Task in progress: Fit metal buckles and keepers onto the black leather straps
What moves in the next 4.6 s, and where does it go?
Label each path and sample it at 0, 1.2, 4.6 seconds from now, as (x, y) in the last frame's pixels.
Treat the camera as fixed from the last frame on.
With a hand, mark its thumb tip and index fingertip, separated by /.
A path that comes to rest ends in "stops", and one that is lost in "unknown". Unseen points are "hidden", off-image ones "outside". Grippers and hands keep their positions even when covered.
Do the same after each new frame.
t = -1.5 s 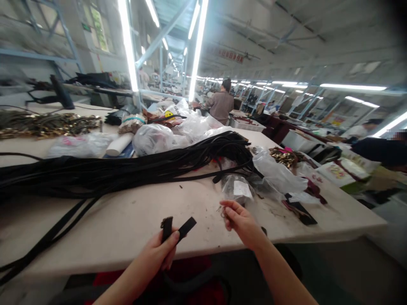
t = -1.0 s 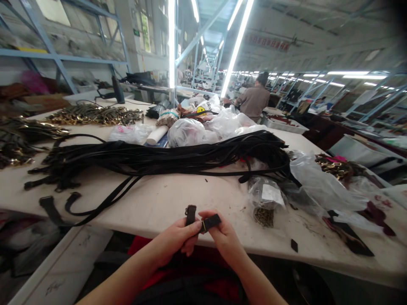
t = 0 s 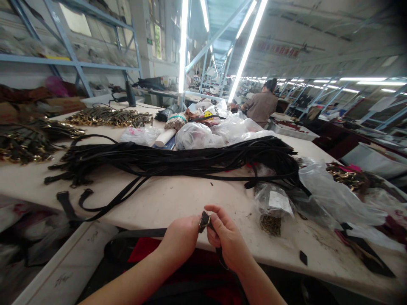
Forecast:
black leather strap with buckle: (204, 221) (203, 232) hidden
left hand: (204, 224)/(208, 228) (207, 233)/(199, 234) (152, 159)/(152, 162)
right hand: (212, 214)/(204, 212) (209, 230)/(203, 229) (184, 177)/(170, 185)

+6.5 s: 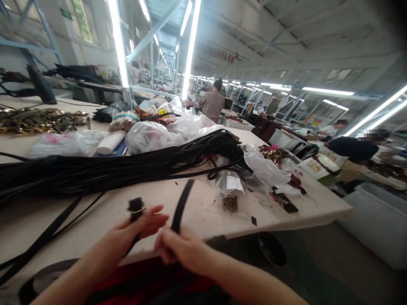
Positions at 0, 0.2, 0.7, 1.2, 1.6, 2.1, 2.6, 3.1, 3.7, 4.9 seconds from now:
black leather strap with buckle: (135, 210) (156, 209) (157, 221) (180, 220) (165, 227) (150, 222) (156, 218) (155, 227) (162, 239) (138, 233)
small metal clasp: hidden hidden hidden (202, 214) (176, 220) hidden hidden hidden hidden hidden
left hand: (158, 210)/(165, 213) (173, 210)/(174, 212) (175, 221)/(171, 229) (185, 223)/(182, 230) (170, 225)/(169, 231) (162, 217)/(167, 221) (154, 221)/(163, 217) (159, 232)/(160, 222) (166, 239)/(160, 241) (91, 237)/(82, 234)
right hand: (165, 230)/(160, 248) (157, 275)/(155, 264) (222, 202)/(223, 203) (206, 206)/(204, 206) (177, 216)/(175, 213) (168, 226)/(165, 219) (160, 214)/(159, 223) (159, 218)/(154, 219) (165, 241)/(153, 243) (172, 237)/(167, 238)

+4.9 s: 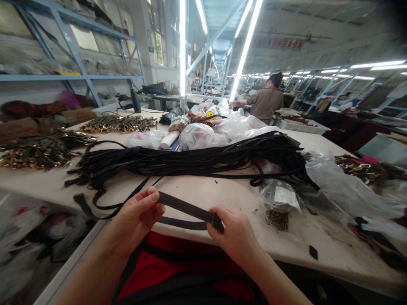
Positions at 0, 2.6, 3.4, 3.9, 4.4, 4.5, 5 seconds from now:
black leather strap with buckle: hidden (176, 176) (193, 189) (184, 209) (175, 188) (203, 201) (200, 218)
left hand: (163, 198)/(157, 195) (162, 168)/(167, 166) (134, 196)/(141, 193) unknown
right hand: (212, 223)/(207, 222) (192, 187)/(182, 194) unknown

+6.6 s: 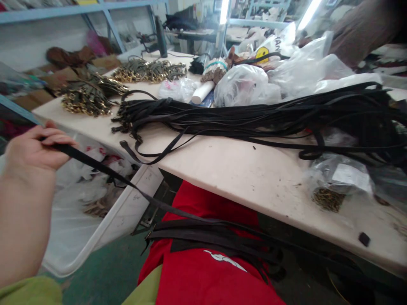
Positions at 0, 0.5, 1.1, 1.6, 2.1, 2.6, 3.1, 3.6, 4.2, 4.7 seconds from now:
black leather strap with buckle: (172, 210) (193, 202) (239, 184) (240, 176) (236, 181) (251, 182) (251, 190) (240, 169) (243, 179) (244, 180)
small metal clasp: hidden hidden hidden hidden hidden (280, 180) (268, 187) hidden hidden hidden

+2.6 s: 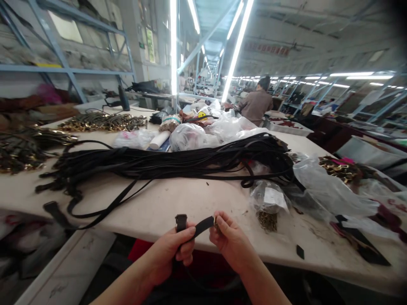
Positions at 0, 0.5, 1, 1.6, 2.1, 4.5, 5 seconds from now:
black leather strap with buckle: (194, 230) (193, 239) (182, 219) (188, 228) (190, 228) hidden hidden
small metal clasp: (216, 222) (207, 232) hidden hidden hidden hidden hidden
left hand: (194, 228)/(194, 232) (196, 237)/(196, 248) (189, 221)/(196, 220) (182, 226)/(192, 217) (187, 228)/(192, 226) (56, 273)/(63, 267) (86, 209)/(96, 212)
right hand: (218, 218)/(215, 219) (206, 228)/(204, 228) (204, 221)/(200, 232) (194, 226)/(196, 243) (192, 223)/(189, 220) unknown

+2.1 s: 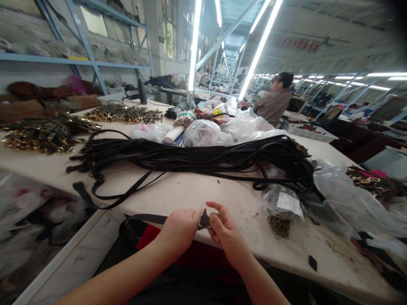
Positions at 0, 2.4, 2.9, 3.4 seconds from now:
black leather strap with buckle: (134, 188) (134, 188) (134, 186) (204, 176)
left hand: (200, 220)/(204, 219) (85, 242)/(89, 237) (116, 189)/(123, 193) (177, 238)/(185, 233)

